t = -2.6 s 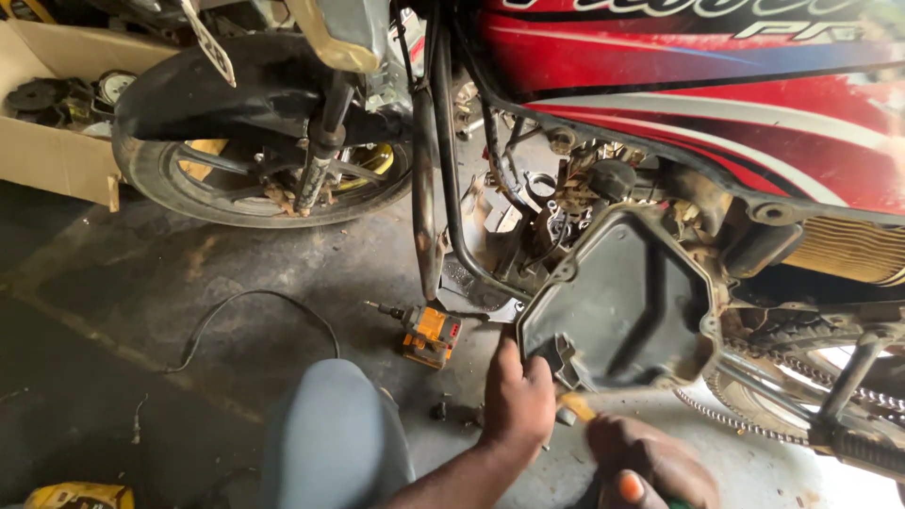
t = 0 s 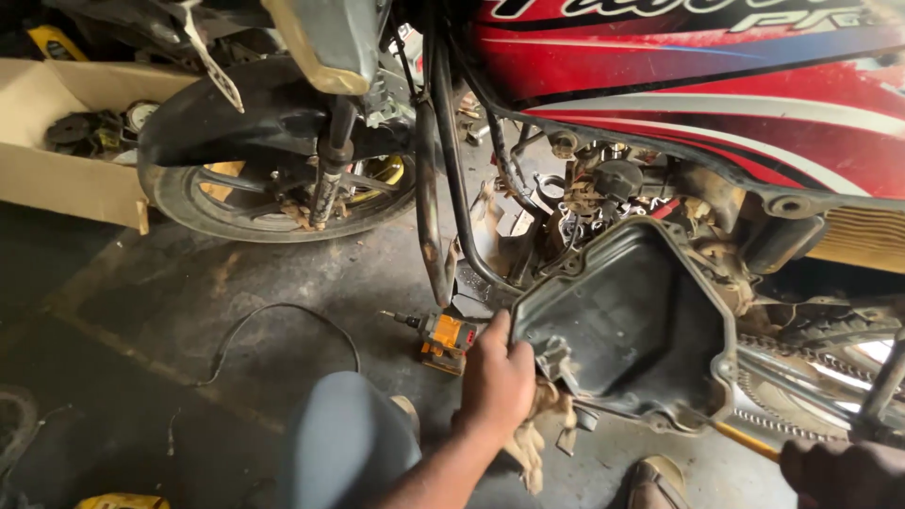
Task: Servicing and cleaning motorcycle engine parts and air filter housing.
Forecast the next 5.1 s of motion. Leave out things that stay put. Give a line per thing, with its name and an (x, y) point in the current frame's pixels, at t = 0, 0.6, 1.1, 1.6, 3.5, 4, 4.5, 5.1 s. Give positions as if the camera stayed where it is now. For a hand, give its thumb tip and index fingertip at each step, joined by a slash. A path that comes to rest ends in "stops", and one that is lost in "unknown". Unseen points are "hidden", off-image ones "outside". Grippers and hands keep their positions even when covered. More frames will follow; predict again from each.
black plastic air filter housing cover: (626, 328) (642, 332) (650, 344) (609, 309) (551, 265) (557, 278) (562, 293) (581, 311)
screwdriver with green handle and yellow shaft: hidden (629, 455) (591, 433) (585, 413) hidden hidden hidden (637, 452)
dirty beige rag: (534, 428) (569, 419) (554, 465) (546, 418) hidden hidden hidden (584, 426)
left hand: (517, 340)/(512, 317) (538, 360)/(540, 340) (554, 372)/(556, 333) (520, 364)/(528, 335) (491, 349)/(489, 314) unknown

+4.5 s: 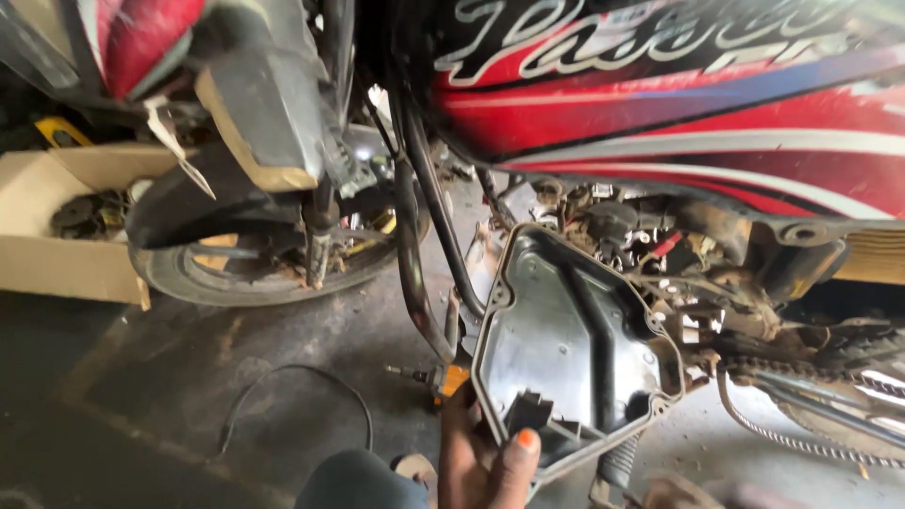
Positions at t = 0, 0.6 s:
black plastic air filter housing cover: (573, 351) (595, 373)
left hand: (527, 437)/(487, 370) (546, 424)/(507, 353)
right hand: outside/(753, 490) (650, 490)/(657, 453)

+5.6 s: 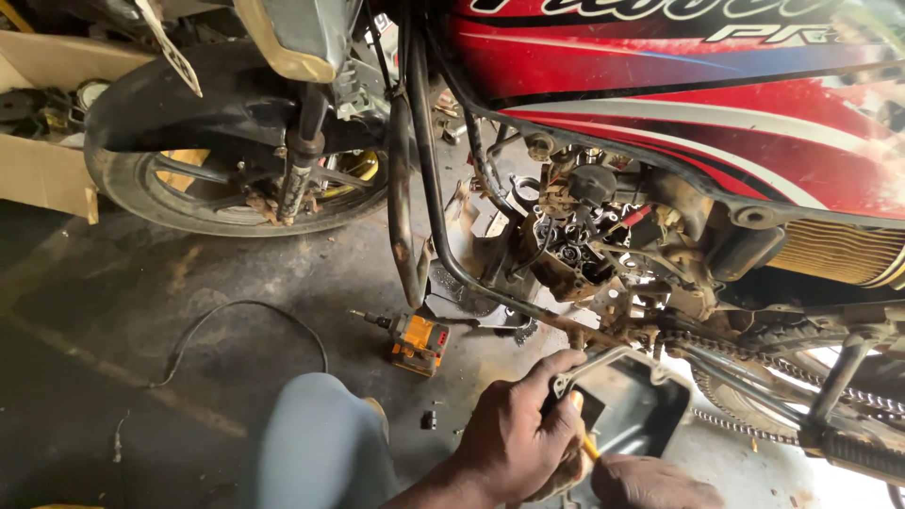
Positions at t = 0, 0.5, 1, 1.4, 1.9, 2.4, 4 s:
black plastic air filter housing cover: (629, 407) (623, 399) (603, 388) (603, 365) (563, 399) (583, 405) (545, 399)
screwdriver with green handle and yellow shaft: hidden hidden (653, 482) (626, 433) (711, 416) (671, 412) (668, 419)
dirty beige rag: (568, 469) (564, 477) (558, 435) (563, 452) (615, 461) (598, 463) (582, 427)
left hand: (577, 404)/(579, 361) (575, 399)/(574, 355) (547, 376)/(537, 334) (537, 385)/(530, 379) (533, 372)/(522, 367) (552, 378)/(538, 397) (551, 421)/(538, 361)

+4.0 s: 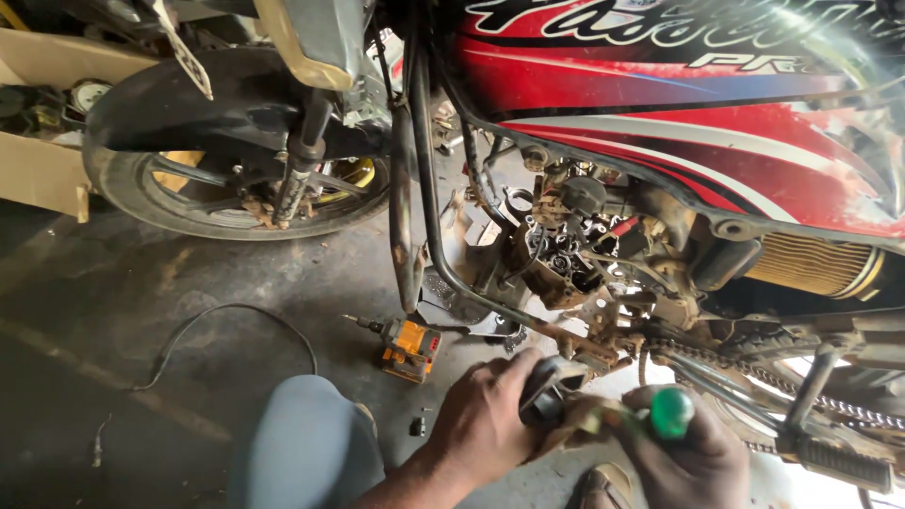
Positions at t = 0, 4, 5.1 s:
screwdriver with green handle and yellow shaft: (665, 414) (534, 411) hidden
dirty beige rag: (583, 421) (525, 386) (543, 392)
right hand: (619, 422)/(630, 403) (554, 443)/(552, 439) (581, 432)/(566, 427)

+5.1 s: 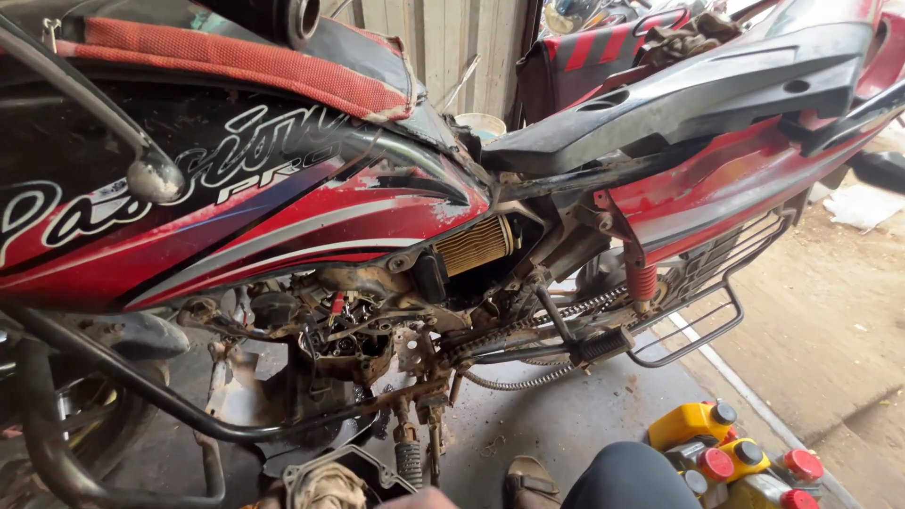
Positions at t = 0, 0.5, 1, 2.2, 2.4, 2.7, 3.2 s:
black plastic air filter housing cover: hidden hidden hidden (359, 461) (352, 456) (278, 481) (307, 430)
screwdriver with green handle and yellow shaft: hidden outside outside (388, 467) (434, 423) (510, 383) (447, 432)
dirty beige rag: (332, 491) (328, 487) (338, 495) outside (400, 471) (449, 466) (397, 508)
right hand: (382, 492)/(377, 495) outside outside (390, 503)/(379, 459) (436, 443)/(426, 434) (488, 409)/(480, 409) (414, 460)/(408, 448)

